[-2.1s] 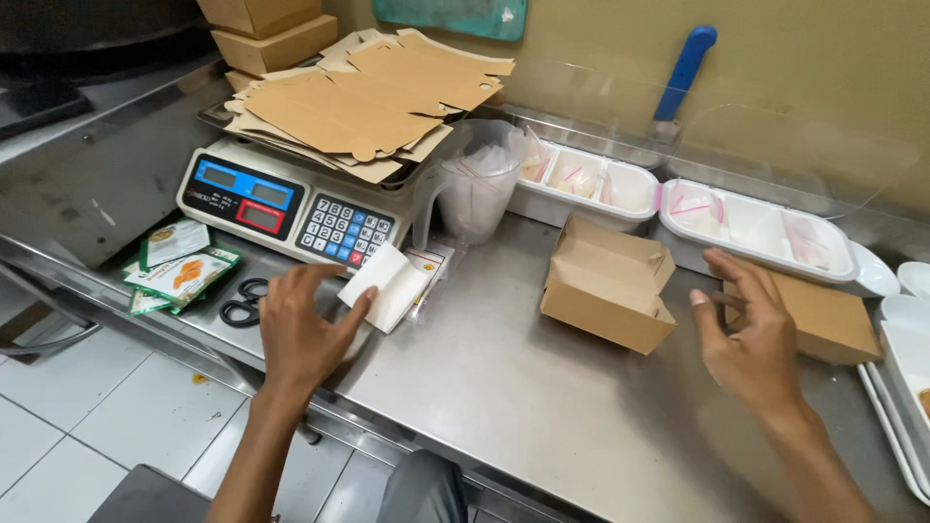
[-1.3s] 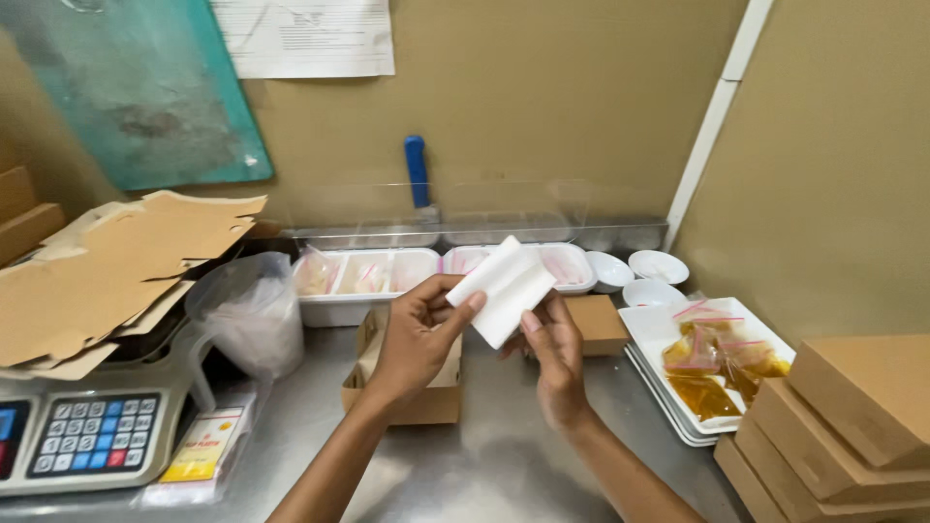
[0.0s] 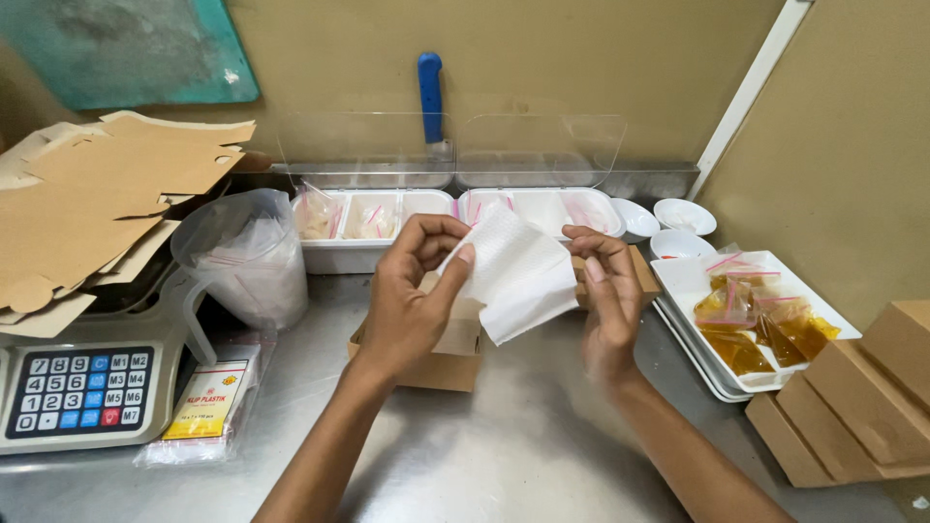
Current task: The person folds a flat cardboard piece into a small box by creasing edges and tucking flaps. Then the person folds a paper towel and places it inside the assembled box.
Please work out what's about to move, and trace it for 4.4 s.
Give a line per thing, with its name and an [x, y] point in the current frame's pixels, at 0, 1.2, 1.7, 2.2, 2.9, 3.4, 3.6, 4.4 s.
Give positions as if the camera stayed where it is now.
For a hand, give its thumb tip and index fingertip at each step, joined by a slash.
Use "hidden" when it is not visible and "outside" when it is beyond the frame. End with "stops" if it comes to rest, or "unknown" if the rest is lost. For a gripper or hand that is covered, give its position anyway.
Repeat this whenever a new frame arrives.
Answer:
folded white paper towel stack: [516, 273] [527, 285] [505, 293] [465, 262] [444, 232] [466, 225] [468, 228] [511, 299]
left hand: [465, 251]/[466, 231] [492, 268]/[484, 254] [467, 250]/[466, 258] [411, 224]/[413, 221] [359, 194]/[370, 190] [403, 244]/[379, 158] [414, 222]/[392, 167] [471, 247]/[478, 235]
right hand: [596, 264]/[580, 243] [583, 274]/[589, 218] [544, 277]/[550, 246] [530, 291]/[530, 275] [558, 292]/[545, 265] [568, 295]/[553, 264] [566, 295]/[550, 264] [505, 375]/[503, 344]

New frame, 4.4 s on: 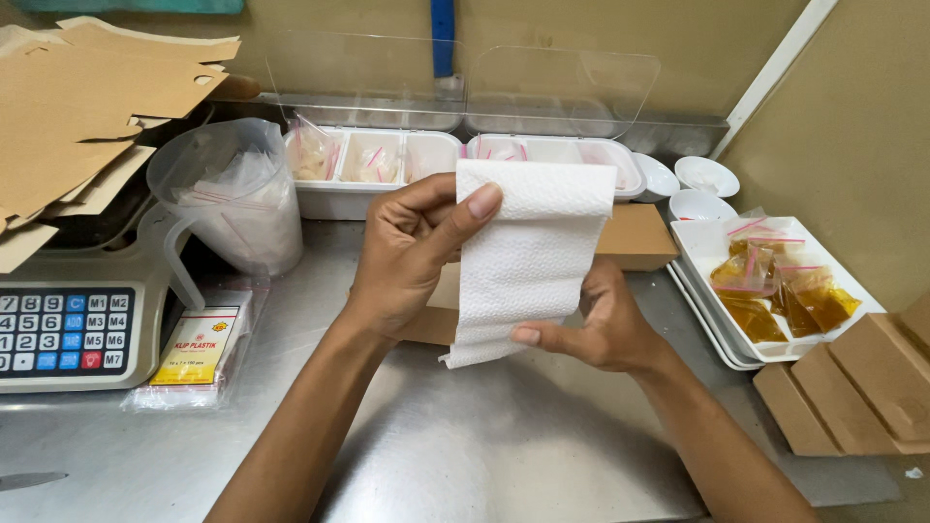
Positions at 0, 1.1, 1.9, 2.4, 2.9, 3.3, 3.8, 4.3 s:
folded white paper towel stack: [526, 254] [468, 234] [328, 109] [169, 349] [182, 395] stops
white paper towel sheet: hidden hidden [484, 337] [509, 332] [514, 302] [576, 251] [531, 300] [506, 300]
left hand: [490, 193]/[497, 180] [405, 138]/[419, 141] [248, 98]/[266, 80] [150, 371]/[133, 366] [536, 370]/[514, 300] [549, 261]/[549, 256] [501, 255]/[534, 246] [460, 197]/[523, 247]
right hand: [516, 336]/[515, 302] [471, 364]/[473, 357] [472, 361]/[475, 350] [493, 299]/[499, 318] [558, 252]/[535, 267] [606, 212]/[598, 192] [537, 291]/[515, 265] [478, 346]/[477, 286]

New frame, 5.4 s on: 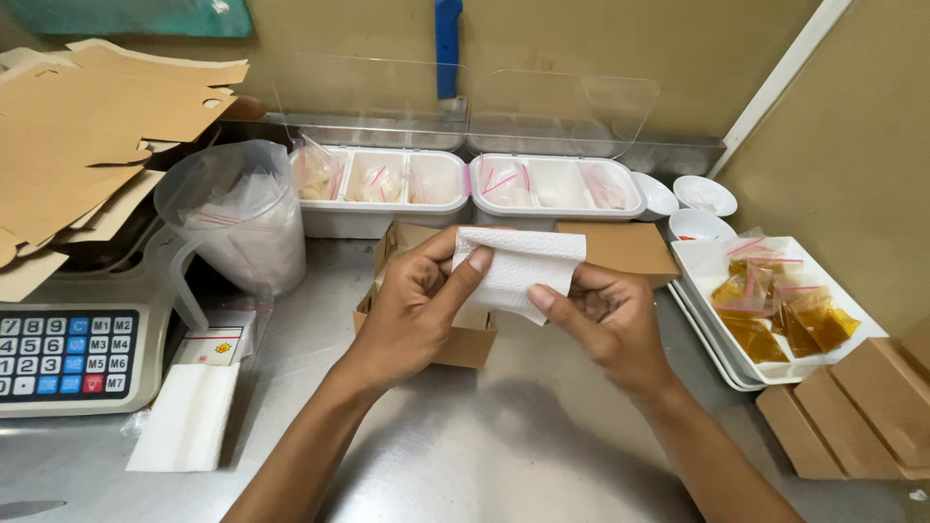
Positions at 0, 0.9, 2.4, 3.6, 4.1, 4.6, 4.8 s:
open brown cardboard box: [443, 323] [434, 299] [483, 442] [481, 461] [486, 427] [529, 435] [537, 432]
white paper towel sheet: [516, 270] [547, 258] [505, 359] [522, 372] [562, 367] [522, 363] [514, 362]
left hand: [484, 255]/[509, 234] [391, 351]/[390, 297] [514, 384]/[515, 344] [486, 325]/[512, 338] [497, 293]/[519, 287] [497, 311]/[508, 315] [510, 329]/[516, 312]
right hand: [525, 292]/[522, 287] [566, 247]/[561, 252] [511, 338]/[508, 348] [521, 340]/[511, 347] [561, 326]/[550, 331] [523, 331]/[526, 335] [521, 333]/[516, 326]

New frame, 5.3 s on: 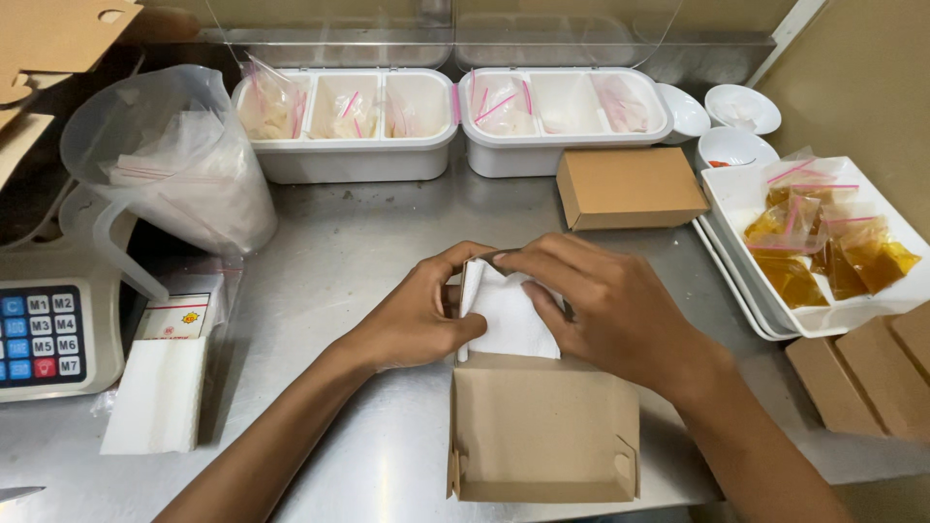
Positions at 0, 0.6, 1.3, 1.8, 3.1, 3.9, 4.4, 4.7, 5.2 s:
open brown cardboard box: [543, 385] [543, 385] [549, 396] [543, 401] [542, 382] [547, 394] [549, 384] [541, 356] [525, 367]
white paper towel sheet: [509, 312] [500, 305] [499, 317] [505, 309] [503, 303] [500, 312] [506, 305] [502, 281] [493, 287]
left hand: [474, 325]/[510, 274] [477, 318]/[515, 268] [482, 296]/[530, 268] [480, 274]/[520, 258] [481, 261]/[514, 250] [488, 268]/[520, 259] [485, 259]/[517, 253] [470, 238]/[497, 238] [462, 232]/[488, 236]
right hand: [533, 282]/[504, 266] [497, 333]/[493, 326] [489, 340]/[503, 298] [489, 355]/[484, 346] [512, 315]/[498, 287] [499, 343]/[505, 316] [512, 341]/[496, 302] [546, 297]/[532, 265] [540, 276]/[528, 247]

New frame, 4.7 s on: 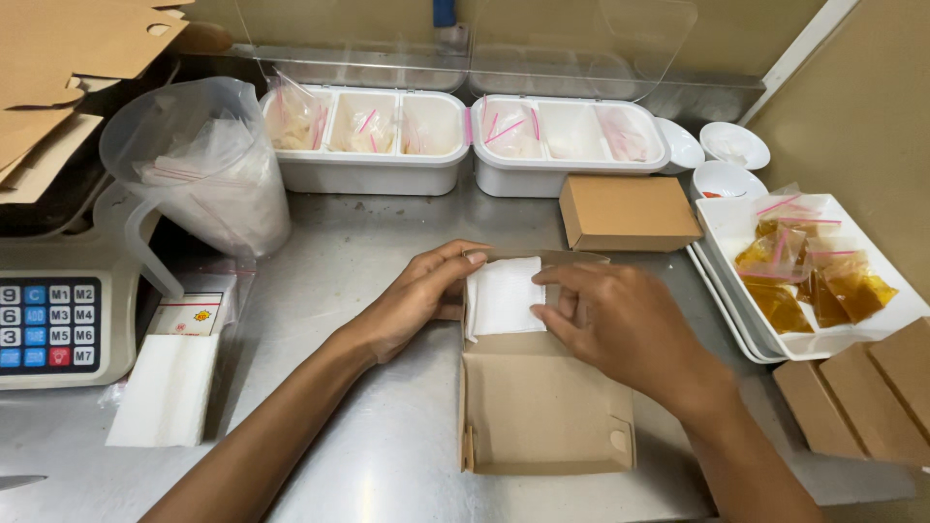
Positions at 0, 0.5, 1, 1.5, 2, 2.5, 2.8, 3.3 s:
open brown cardboard box: [546, 366] [531, 377] [433, 441] [429, 295] [424, 306] [440, 258] [440, 262] [406, 283]
white paper towel sheet: [507, 296] [497, 302] [473, 369] [488, 295] [491, 321] [483, 289] stops
left hand: [480, 254]/[503, 255] [472, 248]/[494, 253] [484, 281]/[496, 275] [320, 140]/[351, 130] [335, 143]/[352, 182] [447, 314]/[423, 205] [444, 313]/[414, 187] [447, 257]/[419, 182]
right hand: [550, 312]/[537, 282] [546, 292]/[536, 264] [512, 316]/[491, 294] [543, 286]/[524, 262] [537, 294]/[553, 311] [538, 285]/[545, 306] [532, 282]/[533, 301] [527, 251]/[516, 284]

